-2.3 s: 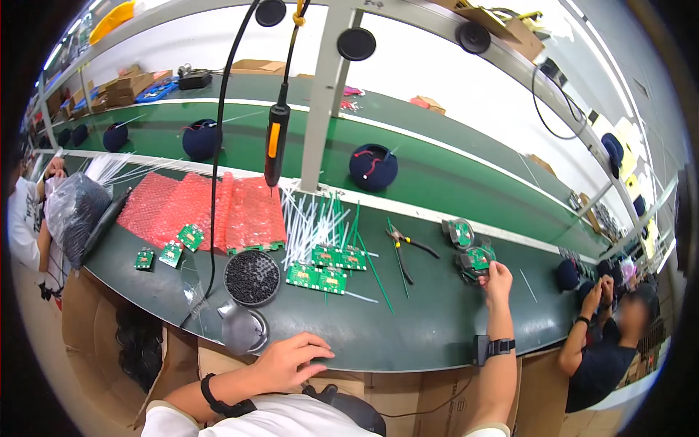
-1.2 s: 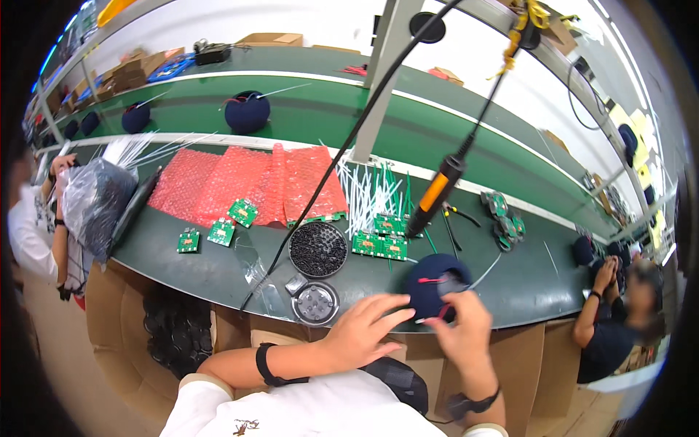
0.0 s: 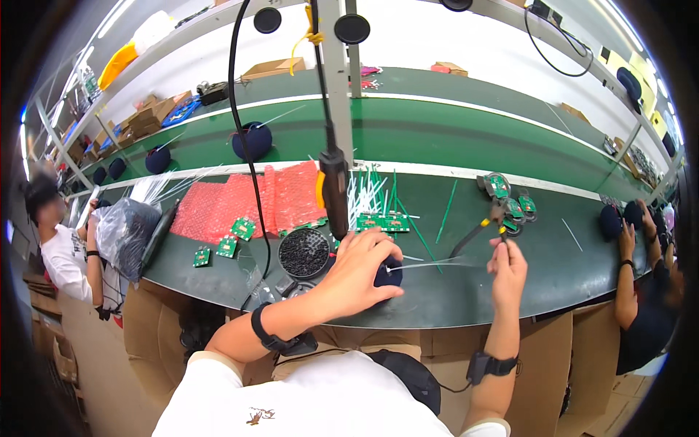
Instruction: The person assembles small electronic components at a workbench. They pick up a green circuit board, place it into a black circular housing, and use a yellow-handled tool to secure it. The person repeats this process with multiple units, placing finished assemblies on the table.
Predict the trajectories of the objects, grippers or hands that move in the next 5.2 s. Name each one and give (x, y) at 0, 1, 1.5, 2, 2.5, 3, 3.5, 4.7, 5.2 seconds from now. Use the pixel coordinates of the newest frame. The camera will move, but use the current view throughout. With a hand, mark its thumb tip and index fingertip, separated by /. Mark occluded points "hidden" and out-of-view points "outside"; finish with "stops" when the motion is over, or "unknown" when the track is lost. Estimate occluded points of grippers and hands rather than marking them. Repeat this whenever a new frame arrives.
navy round speaker shell: (379, 270) (369, 272) (365, 275) (369, 274) (367, 267) (436, 136) (451, 138) stops
navy round speaker shell: (251, 141) (251, 141) (251, 141) (251, 141) (251, 141) (251, 141) (281, 140) (381, 287) (379, 287)
yellow and black cutting pliers: (490, 226) (431, 298) (411, 287) (452, 263) (433, 254) (433, 254) (442, 261) (431, 321) (420, 307)
white cable tie tail: (435, 264) (442, 241) (441, 248) (381, 192) hidden hidden hidden hidden hidden
white cable tie tail: (283, 116) (283, 116) (283, 116) (283, 116) (283, 116) (283, 116) (302, 115) (437, 290) (460, 298)
left hand: (399, 294)/(402, 259) (388, 304)/(405, 270) (394, 299)/(402, 273) (371, 243)/(367, 240) (348, 227)/(340, 228) (248, 211)/(240, 203) (279, 154)/(273, 135) (389, 320)/(409, 286) (391, 323)/(409, 287)
right hand: (498, 243)/(490, 245) (426, 314)/(433, 297) (411, 304)/(414, 287) (446, 276)/(462, 256) (389, 304)/(402, 272) (442, 147)/(450, 131) (450, 277)/(465, 246) (425, 333)/(432, 316) (415, 320)/(422, 301)

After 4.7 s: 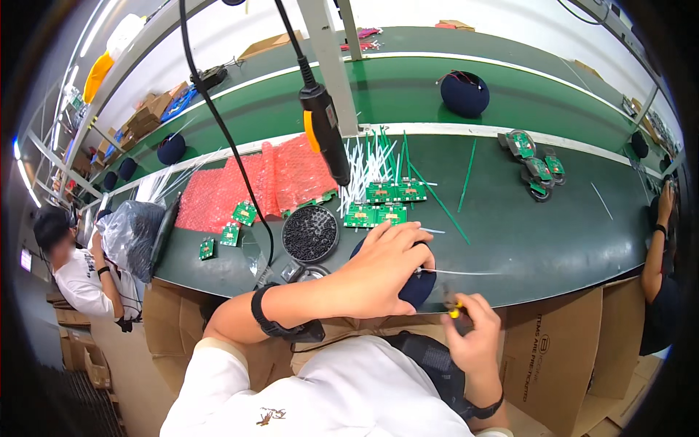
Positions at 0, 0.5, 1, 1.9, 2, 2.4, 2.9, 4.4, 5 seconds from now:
navy round speaker shell: (395, 270) (393, 271) (397, 270) (417, 94) (408, 85) (428, 88) stops
navy round speaker shell: (170, 149) (170, 149) (170, 149) (170, 149) (170, 149) (170, 149) (185, 143) (382, 259) (380, 263)
yellow and black cutting pliers: (454, 309) (441, 292) (474, 260) (477, 230) (477, 230) (477, 230) hidden (463, 303) (433, 278)
white cable tie tail: (461, 273) (487, 283) (467, 186) hidden hidden hidden hidden hidden hidden
white cable tie tail: (168, 130) (168, 130) (168, 130) (168, 130) (168, 130) (168, 130) (196, 122) (463, 266) (474, 259)
left hand: (407, 306)/(428, 267) (410, 309)/(428, 269) (406, 222)/(399, 221) (356, 317)/(356, 302) (352, 329)/(353, 314) (210, 249)/(203, 239) (183, 158)/(178, 141) (408, 295)/(424, 249) (411, 293)/(421, 253)
right hand: (448, 318)/(456, 298) (436, 303)/(444, 282) (468, 273)/(478, 253) (417, 107)/(434, 85) (409, 96)/(422, 76) (429, 156)/(427, 145) (410, 278)/(416, 284) (457, 312)/(466, 296) (431, 290)/(435, 268)

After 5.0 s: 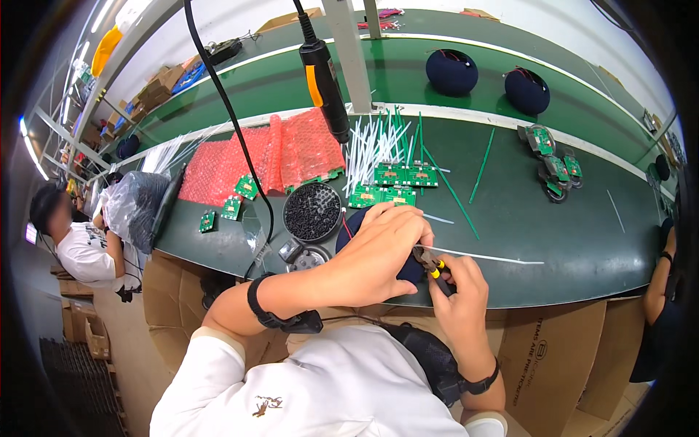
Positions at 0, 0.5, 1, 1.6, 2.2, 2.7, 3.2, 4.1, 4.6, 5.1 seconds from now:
navy round speaker shell: (382, 249) (381, 255) (374, 256) (397, 65) (341, 78) stops
yellow and black cutting pliers: (437, 271) (486, 237) (473, 229) stops
green circuit board: (400, 198) (400, 198) (400, 198) (400, 198) (400, 198) (399, 202) (395, 227) (355, 263) (354, 259) (370, 281)
green circuit board: (366, 197) (366, 197) (366, 197) (366, 197) (366, 197) (366, 197) (356, 219) (336, 266) (339, 265) (273, 257)
white cable tie tail: (483, 257) (404, 143) hidden hidden hidden hidden hidden hidden hidden hidden
left hand: (411, 284)/(426, 243) (392, 183)/(379, 186) (371, 172)/(354, 171) (354, 318)/(353, 309) (326, 299)/(323, 278) (336, 299)/(336, 282) (382, 236)/(374, 227) (343, 273)/(337, 262) (340, 269)/(337, 253) (287, 268)/(288, 249)
right hand: (433, 282)/(439, 259) (479, 245)/(497, 229) (396, 299)/(411, 260) (408, 85)/(421, 62) (433, 199)/(429, 176) (404, 214)/(400, 186) (402, 233)/(405, 229) (362, 264)/(365, 263) (352, 259)/(359, 259) (370, 279)/(369, 276)

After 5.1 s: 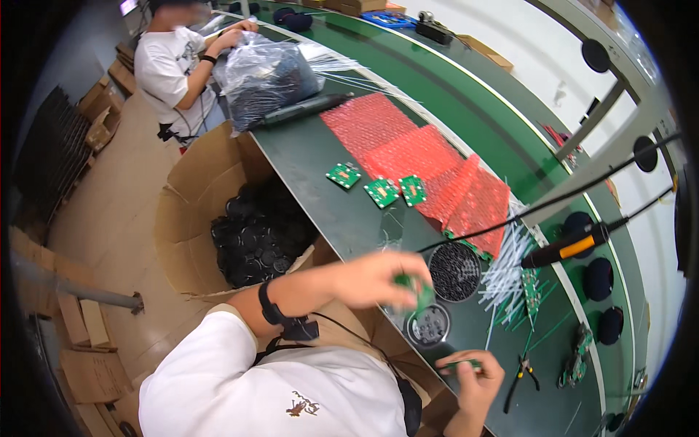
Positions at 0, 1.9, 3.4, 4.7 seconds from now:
green circuit board: (463, 366) hidden hidden (505, 366)
green circuit board: (414, 291) (312, 149) stops
black circular housing: hidden hidden (343, 103) (466, 348)
stack of black circular housings: hidden hidden (335, 125) (359, 126)
left hand: (410, 305)/(424, 291) (293, 215)/(287, 218) (339, 113)/(344, 107) (468, 349)/(496, 328)
right hand: (459, 361)/(457, 357) (438, 365)/(446, 363) (582, 388)/(582, 369) (512, 359)/(509, 356)

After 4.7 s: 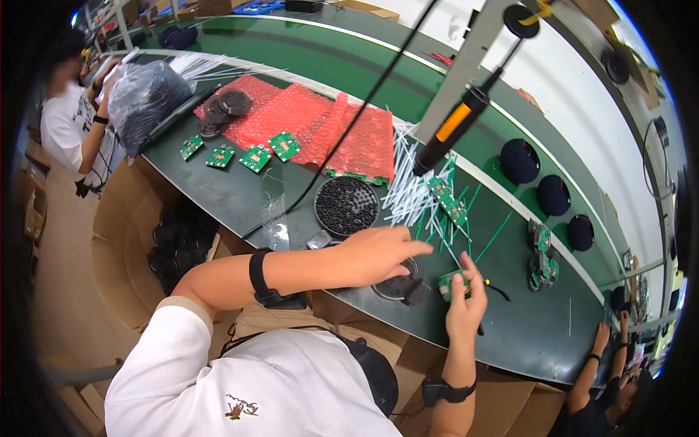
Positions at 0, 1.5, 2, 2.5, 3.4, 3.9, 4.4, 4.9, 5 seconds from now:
green circuit board: (453, 286) (420, 291) (410, 293) hidden hidden hidden hidden hidden hidden
black circular housing: (398, 280) (398, 280) (406, 299) (414, 287) (412, 294) (412, 298) (416, 302) stops
left hand: (400, 281)/(421, 249) (399, 308)/(413, 273) (380, 321)/(409, 289) (403, 294)/(415, 276) (402, 302)/(417, 282) (399, 306)/(414, 286) (403, 303)/(414, 287) stops
right hand: (459, 277)/(455, 275) (430, 300)/(435, 285) (409, 315)/(419, 290) (413, 294)/(422, 284) (412, 299)/(422, 289) (408, 303)/(422, 294) stops

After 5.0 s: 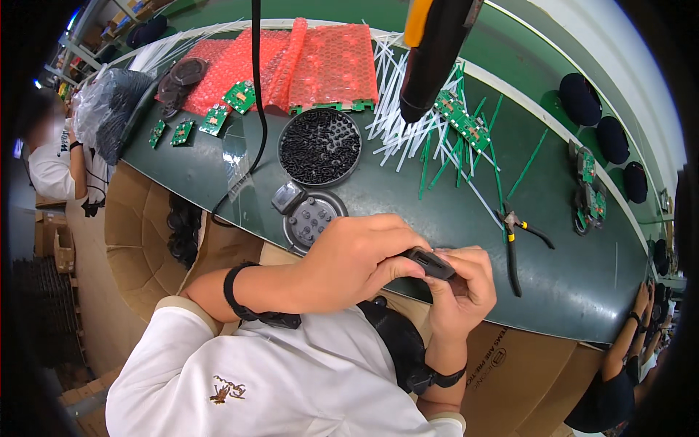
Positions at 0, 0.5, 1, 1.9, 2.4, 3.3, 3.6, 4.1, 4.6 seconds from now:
black and orange electric screwdriver: (436, 49) (436, 49) (436, 49) (444, 41) (555, 214) (552, 240) (548, 231) (537, 217) (527, 217)
green circuit board: hidden (433, 248) (418, 255) (412, 263) (412, 263) (412, 263) (416, 265) (417, 260) (416, 258)
black circular housing: (428, 264) (428, 268) (419, 255) stops
left hand: (411, 271)/(421, 248) (410, 274)/(425, 247) (394, 300)/(415, 264) (328, 152)/(322, 144) (376, 234)/(383, 231) (399, 253)/(408, 241) (407, 251)/(418, 237) (406, 255)/(425, 225) (406, 253)/(422, 222)
right hand: (417, 269)/(438, 258) (426, 266)/(436, 256) (431, 286)/(428, 267) (410, 73)/(429, 32) (490, 196)/(507, 175) (479, 205)/(506, 177) (475, 196)/(503, 170) (470, 183)/(497, 167) (441, 195)/(479, 181)

